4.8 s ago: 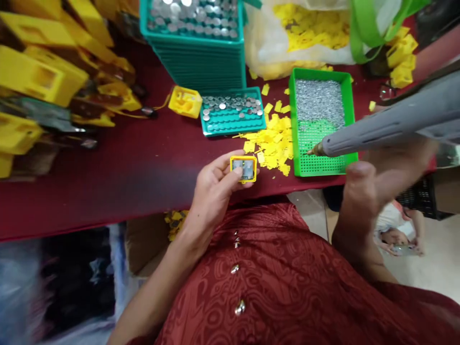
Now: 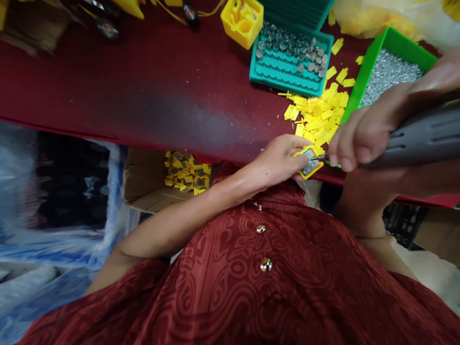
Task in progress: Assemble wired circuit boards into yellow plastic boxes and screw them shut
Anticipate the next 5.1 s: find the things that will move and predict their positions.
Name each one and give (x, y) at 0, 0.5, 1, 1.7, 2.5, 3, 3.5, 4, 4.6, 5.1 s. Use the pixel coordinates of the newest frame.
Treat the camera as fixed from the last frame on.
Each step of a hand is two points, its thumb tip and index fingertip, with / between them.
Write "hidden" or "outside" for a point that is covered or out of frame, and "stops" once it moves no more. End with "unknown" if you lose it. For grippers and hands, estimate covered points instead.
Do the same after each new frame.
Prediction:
yellow plastic box with circuit board: (309, 162) (274, 128) (241, 116) (234, 116) (233, 113) (238, 109) (239, 110) (237, 104) (225, 138) (228, 153)
left hand: (307, 164)/(321, 162) (292, 123)/(283, 108) (243, 102)/(251, 107) (227, 104)/(236, 98) (231, 107)/(236, 93) (233, 101)/(241, 93) (235, 100)/(243, 93) (230, 92)/(236, 81) (208, 127)/(224, 118) (222, 144)/(228, 133)

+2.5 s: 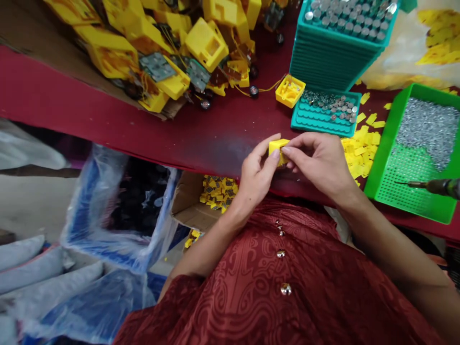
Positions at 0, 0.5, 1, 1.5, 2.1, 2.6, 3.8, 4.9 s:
yellow plastic box with circuit board: (279, 151) (282, 147) (284, 149) (281, 144) (273, 171) (275, 183) (295, 156) (290, 151)
left hand: (280, 148)/(282, 137) (279, 143)/(284, 136) (282, 143)/(287, 136) (278, 137)/(282, 129) (264, 164)/(275, 157) (275, 177)/(276, 168) (295, 148)/(294, 141) (295, 143)/(292, 137)
right hand: (279, 148)/(278, 152) (303, 133)/(304, 139) (291, 142)/(284, 145) (302, 213)/(293, 215) (280, 197)/(272, 191) (267, 196)/(266, 189) (334, 133)/(335, 133) (361, 98)/(357, 105)

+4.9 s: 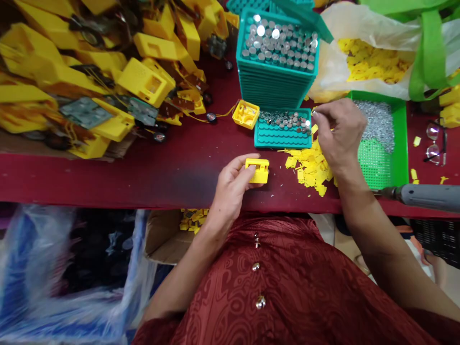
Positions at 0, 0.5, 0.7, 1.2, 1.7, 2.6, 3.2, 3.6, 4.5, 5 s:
yellow plastic box with circuit board: (257, 172) (270, 171) (271, 170) (277, 178) (272, 176) (261, 172) (262, 173) (265, 174) stops
small yellow battery cover: hidden hidden hidden hidden hidden (290, 164) (287, 158) (293, 154) (270, 171) (282, 170)
left hand: (259, 165)/(258, 157) (272, 170)/(268, 157) (275, 173)/(270, 158) (280, 184)/(278, 166) (279, 174)/(275, 162) (266, 170)/(260, 159) (266, 172)/(261, 161) (270, 172)/(263, 160) (267, 177)/(264, 158) (272, 181)/(267, 159)
right hand: (311, 114)/(309, 119) (274, 166)/(273, 169) (275, 168)/(275, 173) (274, 177)/(288, 172) (292, 167)/(296, 168) (291, 163)/(290, 165) (283, 161)/(285, 157) (288, 157)/(287, 156) (269, 172)/(273, 171) (285, 171)/(272, 167)

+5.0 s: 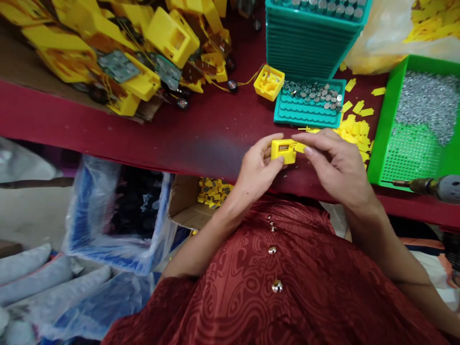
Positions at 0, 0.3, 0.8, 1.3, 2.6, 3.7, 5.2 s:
yellow plastic box with circuit board: (283, 151) (282, 150) (284, 148) (285, 149) (289, 162) (374, 205) (330, 160)
gray electric screwdriver: (440, 188) (440, 188) (440, 188) (440, 188) (440, 188) outside outside
small yellow battery cover: (299, 147) (313, 150) (291, 144) (287, 144) hidden hidden hidden
left hand: (287, 159)/(284, 136) (285, 157)/(281, 136) (286, 155)/(283, 132) (288, 148)/(287, 135) (289, 168)/(291, 151) (358, 203)/(380, 204) (348, 162)/(331, 148)
right hand: (302, 148)/(288, 143) (313, 145)/(298, 135) (295, 141)/(294, 141) (286, 147)/(292, 149) (285, 161)/(290, 155) outside outside

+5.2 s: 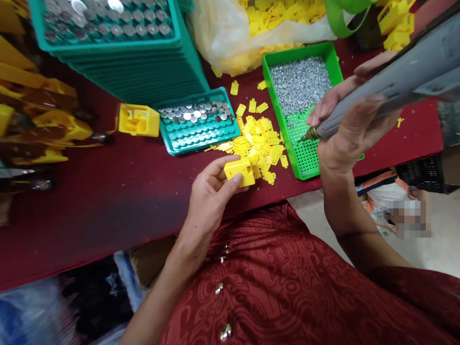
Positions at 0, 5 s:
gray electric screwdriver: (388, 88) (343, 158)
right hand: (368, 89)/(359, 70) (103, 189)/(98, 201)

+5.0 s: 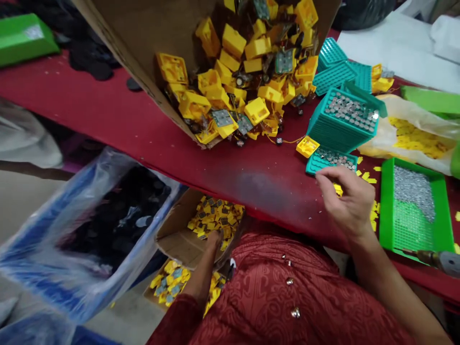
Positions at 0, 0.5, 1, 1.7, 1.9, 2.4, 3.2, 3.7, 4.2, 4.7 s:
open yellow plastic box: (308, 147) (308, 147) (305, 152) (303, 157) (301, 156) (286, 168) (299, 195) (299, 196) (318, 211) (329, 213)
wired circuit board with round speaker: (280, 141) (279, 141) (289, 147) (305, 147) (306, 147) (304, 166) (298, 196) (297, 199) (311, 196) (324, 201)
right hand: (317, 174)/(312, 178) (278, 138)/(279, 141) (292, 139)/(295, 140) (308, 136)/(313, 132) (310, 135)/(316, 132) (310, 151)/(307, 144) (308, 188)/(303, 183) (314, 192)/(303, 194) (328, 193)/(323, 194) (324, 215)/(320, 214)

